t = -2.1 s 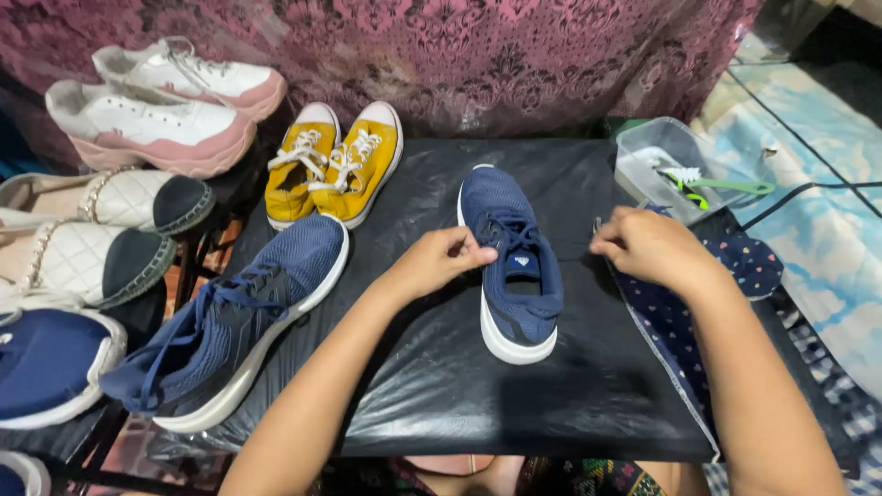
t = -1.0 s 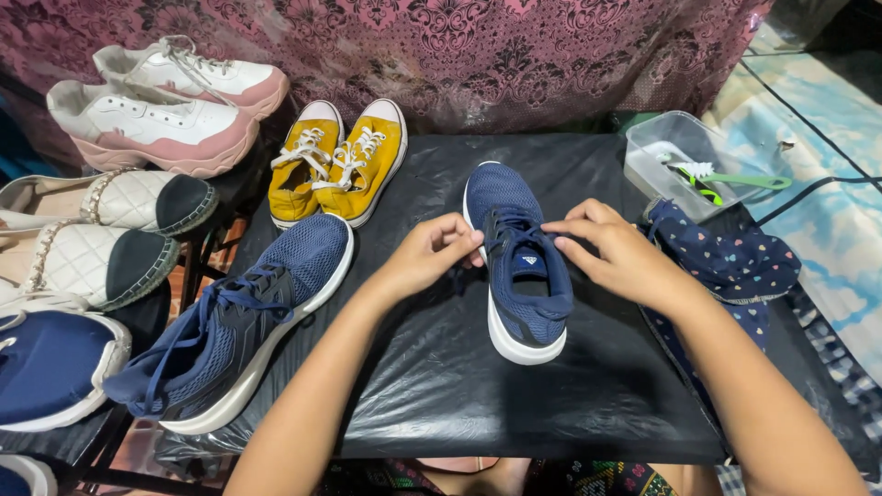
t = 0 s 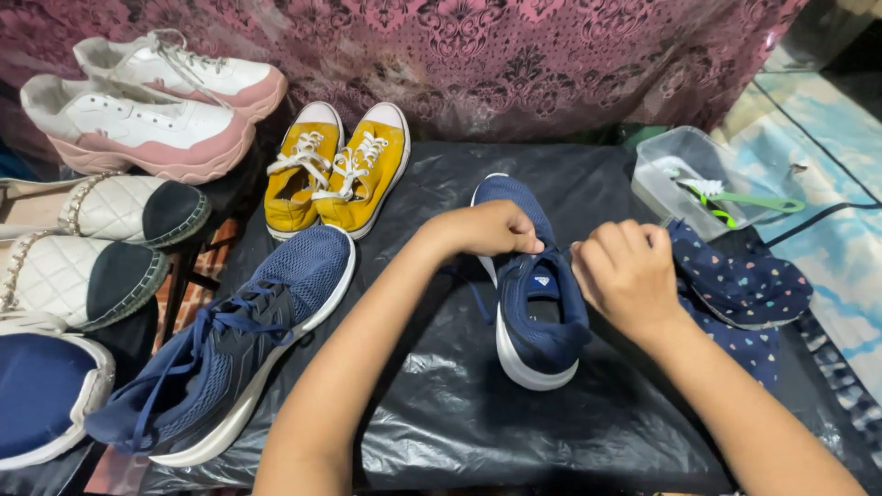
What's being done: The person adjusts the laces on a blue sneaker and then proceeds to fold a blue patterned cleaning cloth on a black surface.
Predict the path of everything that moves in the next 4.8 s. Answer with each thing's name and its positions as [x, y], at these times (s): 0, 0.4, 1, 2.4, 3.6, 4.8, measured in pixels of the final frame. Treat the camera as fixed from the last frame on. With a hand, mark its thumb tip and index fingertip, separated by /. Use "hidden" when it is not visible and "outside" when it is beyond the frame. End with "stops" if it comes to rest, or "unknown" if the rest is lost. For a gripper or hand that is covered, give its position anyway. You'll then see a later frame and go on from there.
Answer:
left hand: [530, 248]/[524, 252] [540, 259]/[536, 252] [559, 261]/[531, 262] [554, 262]/[543, 258] [502, 221]/[489, 229] [484, 259]/[484, 279]
right hand: [576, 247]/[591, 259] [579, 278]/[586, 273] [568, 267]/[565, 261] [581, 258]/[590, 254] [581, 271]/[592, 287] [587, 254]/[594, 271]

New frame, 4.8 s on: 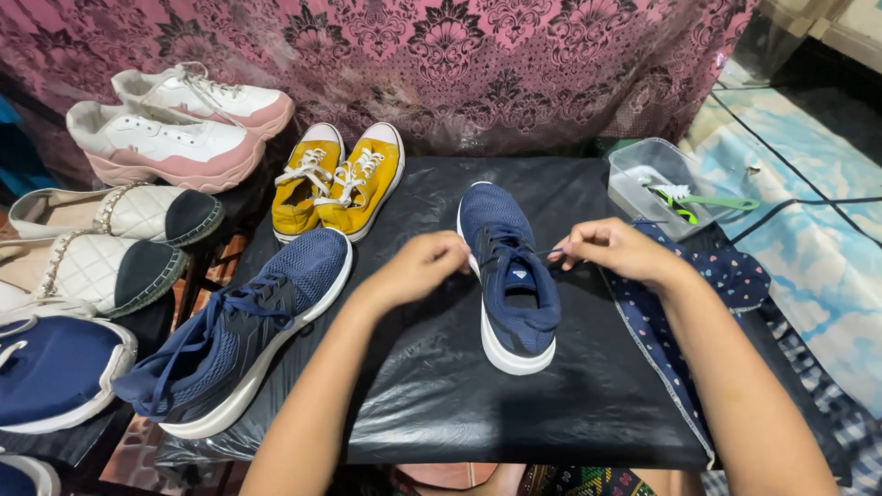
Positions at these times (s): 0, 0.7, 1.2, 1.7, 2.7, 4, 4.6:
left hand: [466, 251]/[466, 270] [480, 257]/[485, 287] [517, 217]/[522, 208] [548, 226]/[551, 244] [408, 184]/[428, 224] [475, 250]/[470, 263] [539, 227]/[555, 214]
right hand: [560, 247]/[566, 262] [536, 243]/[542, 278] [559, 225]/[550, 193] [573, 229]/[557, 214] [641, 173]/[646, 186] [559, 256]/[572, 259] [559, 222]/[546, 232]

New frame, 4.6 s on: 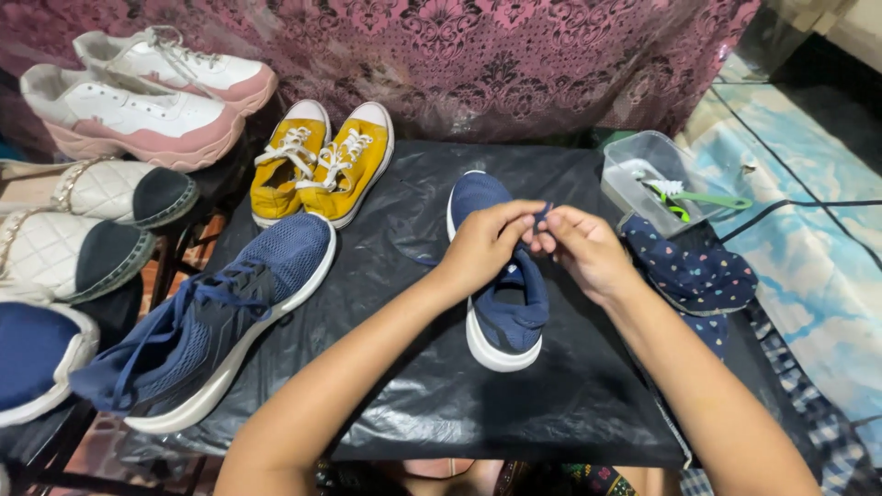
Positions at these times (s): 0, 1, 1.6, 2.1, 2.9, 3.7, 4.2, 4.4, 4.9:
left hand: [531, 218]/[548, 205] [505, 215]/[509, 220] [526, 243]/[510, 240] [489, 252]/[468, 248] [488, 272]/[468, 272] [456, 219]/[455, 238] [431, 212]/[413, 236] [415, 231]/[404, 242] [395, 219]/[394, 236]
right hand: [552, 213]/[538, 223] [517, 249]/[510, 240] [534, 242]/[517, 226] [554, 220]/[568, 205] [525, 239]/[522, 236] [564, 214]/[590, 228] [570, 229]/[586, 235] stops

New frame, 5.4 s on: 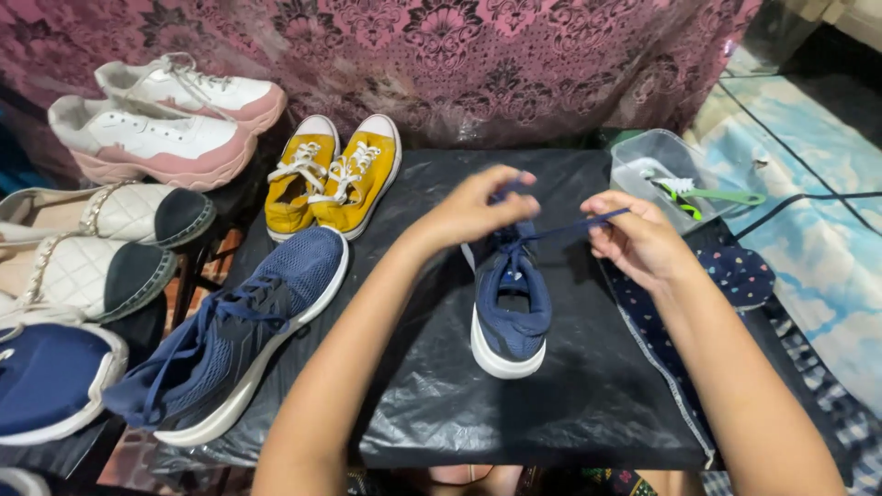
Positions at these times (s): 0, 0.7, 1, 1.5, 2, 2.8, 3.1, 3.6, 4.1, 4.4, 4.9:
navy blue sneaker with white sole: [507, 276] [498, 276] [495, 272] [474, 310] [486, 298] [494, 292] [463, 263] [467, 262] [468, 252] [475, 253] [474, 260]
navy cloth with small heart pattern: [682, 310] [692, 285] [630, 285] [549, 297] [565, 287] [608, 234] [594, 256] [587, 259] [556, 321] [542, 320] [553, 295]
left hand: [531, 207]/[532, 184] [535, 195]/[487, 186] [481, 291]/[466, 226] [471, 307]/[463, 276] [471, 298]/[473, 244] [453, 283]/[484, 237] [425, 258]/[448, 210] [435, 263]/[448, 225] [450, 269]/[446, 221] [451, 269]/[459, 216] [385, 199]/[391, 205]
right hand: [596, 205]/[585, 206] [609, 268]/[616, 261] [616, 229]/[609, 222] [506, 271]/[477, 248] [579, 214]/[573, 234] [675, 167]/[668, 197] [580, 212]/[627, 157] [519, 250]/[489, 220] [481, 354]/[469, 351] [460, 370]/[429, 362] [621, 206]/[614, 191]

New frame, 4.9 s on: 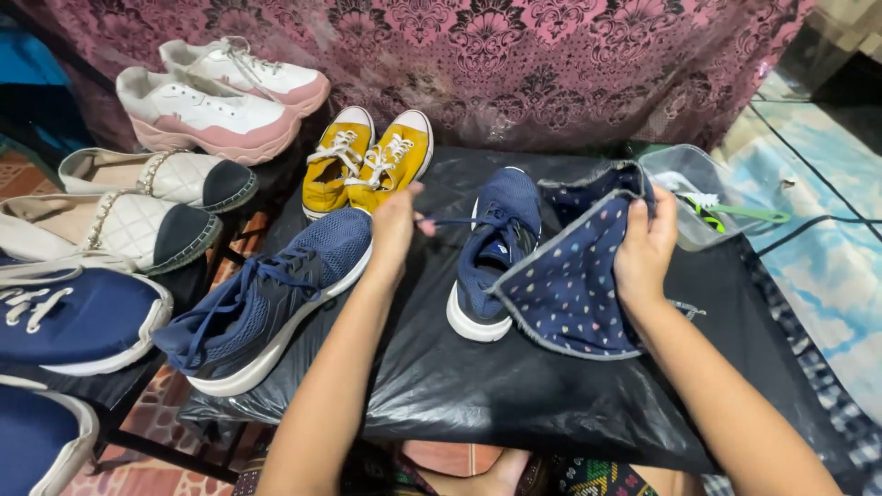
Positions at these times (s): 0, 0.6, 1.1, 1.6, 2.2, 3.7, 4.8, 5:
navy blue sneaker with white sole: [496, 248] [486, 240] [470, 236] [469, 242] [470, 222] [524, 219] [499, 187] [508, 180]
navy cloth with small heart pattern: [579, 273] [573, 276] [575, 270] [547, 301] [580, 292] [478, 343] [507, 314] [511, 307]
left hand: [416, 185]/[420, 192] [521, 291]/[521, 251] [438, 218]/[441, 252] [436, 227]/[445, 236] [418, 222]/[437, 240] [524, 330]/[461, 247] [512, 211]/[480, 191] [512, 213]/[487, 213]
right hand: [645, 203]/[639, 189] [520, 205]/[517, 186] [545, 204]/[547, 182] [541, 237]/[533, 218] [545, 259]/[539, 251] [488, 279]/[495, 263] [554, 233]/[553, 270] [559, 229]/[557, 272]

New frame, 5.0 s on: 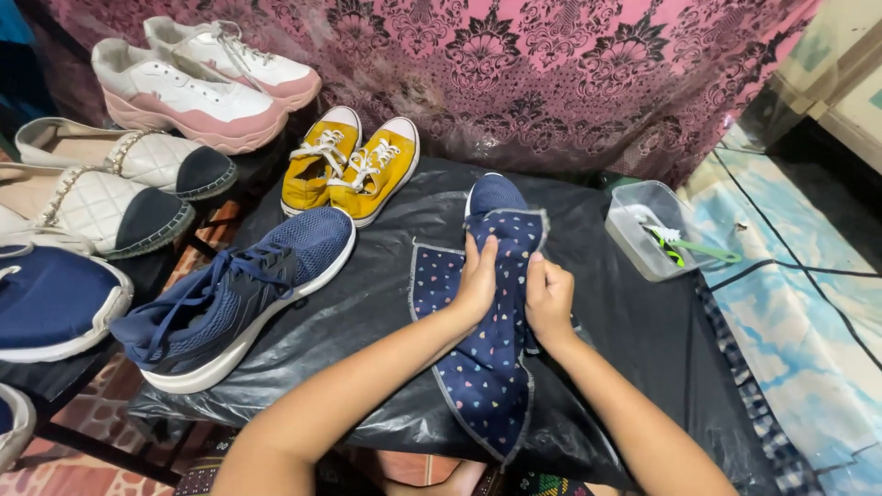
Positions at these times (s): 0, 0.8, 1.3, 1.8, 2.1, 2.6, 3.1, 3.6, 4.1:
navy blue sneaker with white sole: [493, 201] [508, 217] [510, 205] [510, 245] [510, 245] [518, 248] [506, 247] [514, 236] [493, 281]
navy cloth with small heart pattern: [485, 324] [488, 332] [489, 324] [488, 374] [384, 223] [456, 247] [498, 340] [675, 277] [577, 262]
left hand: [494, 233]/[469, 231] [496, 305]/[492, 279] [496, 240]/[489, 238] [440, 300]/[457, 303] [408, 205]/[367, 178] [496, 240]/[498, 245] [522, 309]/[521, 326] [586, 303]/[553, 264] [475, 304]/[462, 266]
right hand: [537, 253]/[532, 294] [535, 249]/[532, 287] [532, 249]/[527, 281] [452, 351]/[448, 322] [489, 303]/[547, 227] [509, 281]/[529, 275] [517, 281]/[528, 254] [713, 252]/[732, 181] [526, 268]/[510, 226]

